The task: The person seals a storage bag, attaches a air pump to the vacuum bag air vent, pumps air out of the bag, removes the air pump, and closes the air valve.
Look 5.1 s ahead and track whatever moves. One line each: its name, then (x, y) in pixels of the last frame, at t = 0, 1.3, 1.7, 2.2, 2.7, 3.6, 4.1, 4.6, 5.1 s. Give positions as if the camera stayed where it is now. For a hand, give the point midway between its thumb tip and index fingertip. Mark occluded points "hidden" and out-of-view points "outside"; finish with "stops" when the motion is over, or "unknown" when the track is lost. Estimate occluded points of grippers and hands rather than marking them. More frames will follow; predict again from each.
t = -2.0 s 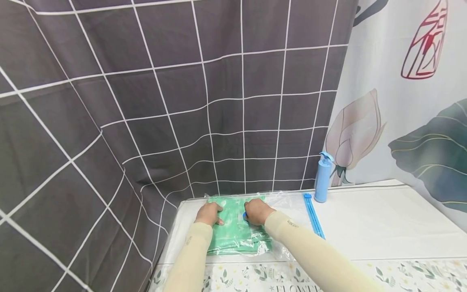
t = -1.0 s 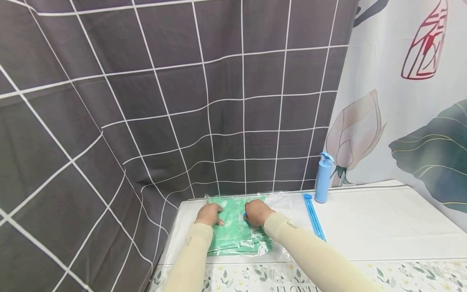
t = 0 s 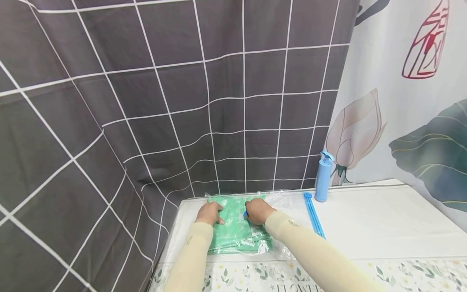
round blue valve cap: (247, 215) (247, 214) (247, 215) (251, 212) (305, 209) (331, 221) stops
right hand: (250, 214) (249, 215) (251, 217) (251, 214) (307, 212) (336, 226) (335, 199) (331, 173) (331, 174)

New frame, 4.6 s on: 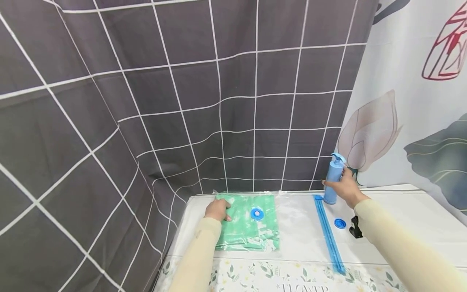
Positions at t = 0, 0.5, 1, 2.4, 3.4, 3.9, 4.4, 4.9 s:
light blue hand air pump: (333, 180) (333, 180) (303, 171) (263, 190) (257, 193) stops
left hand: (234, 214) (233, 213) (233, 213) (234, 213) (234, 212) (233, 213) (245, 214) (261, 204)
right hand: (341, 175) (342, 176) (307, 168) (265, 189) (258, 190) stops

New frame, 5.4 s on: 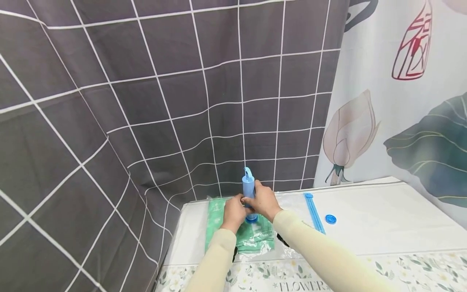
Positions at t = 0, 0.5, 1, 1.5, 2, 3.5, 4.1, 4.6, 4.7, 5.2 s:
right hand: (251, 194) (251, 192) (249, 182) (250, 184) (252, 183) (250, 184) (248, 185) (250, 184) (250, 185) (249, 180)

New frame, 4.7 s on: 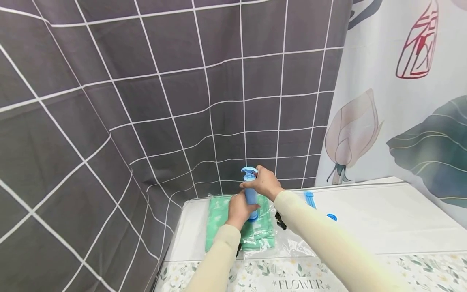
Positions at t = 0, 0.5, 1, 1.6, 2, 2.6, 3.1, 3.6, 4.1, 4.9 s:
left hand: (257, 198) (257, 199) (256, 201) (257, 201) (256, 201) (242, 209) (226, 223) (228, 228) (242, 215) (259, 196)

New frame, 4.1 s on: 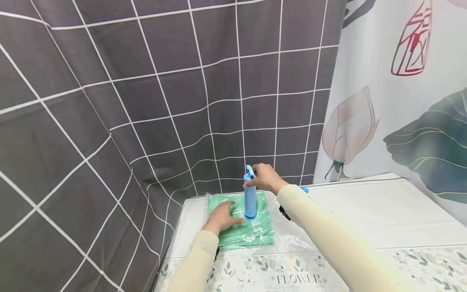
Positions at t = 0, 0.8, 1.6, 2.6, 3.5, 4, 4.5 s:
left hand: (241, 213) (257, 194) (257, 198) (260, 200) stops
right hand: (251, 183) (249, 183) (250, 183) (246, 174) (241, 133) (245, 167) (249, 173)

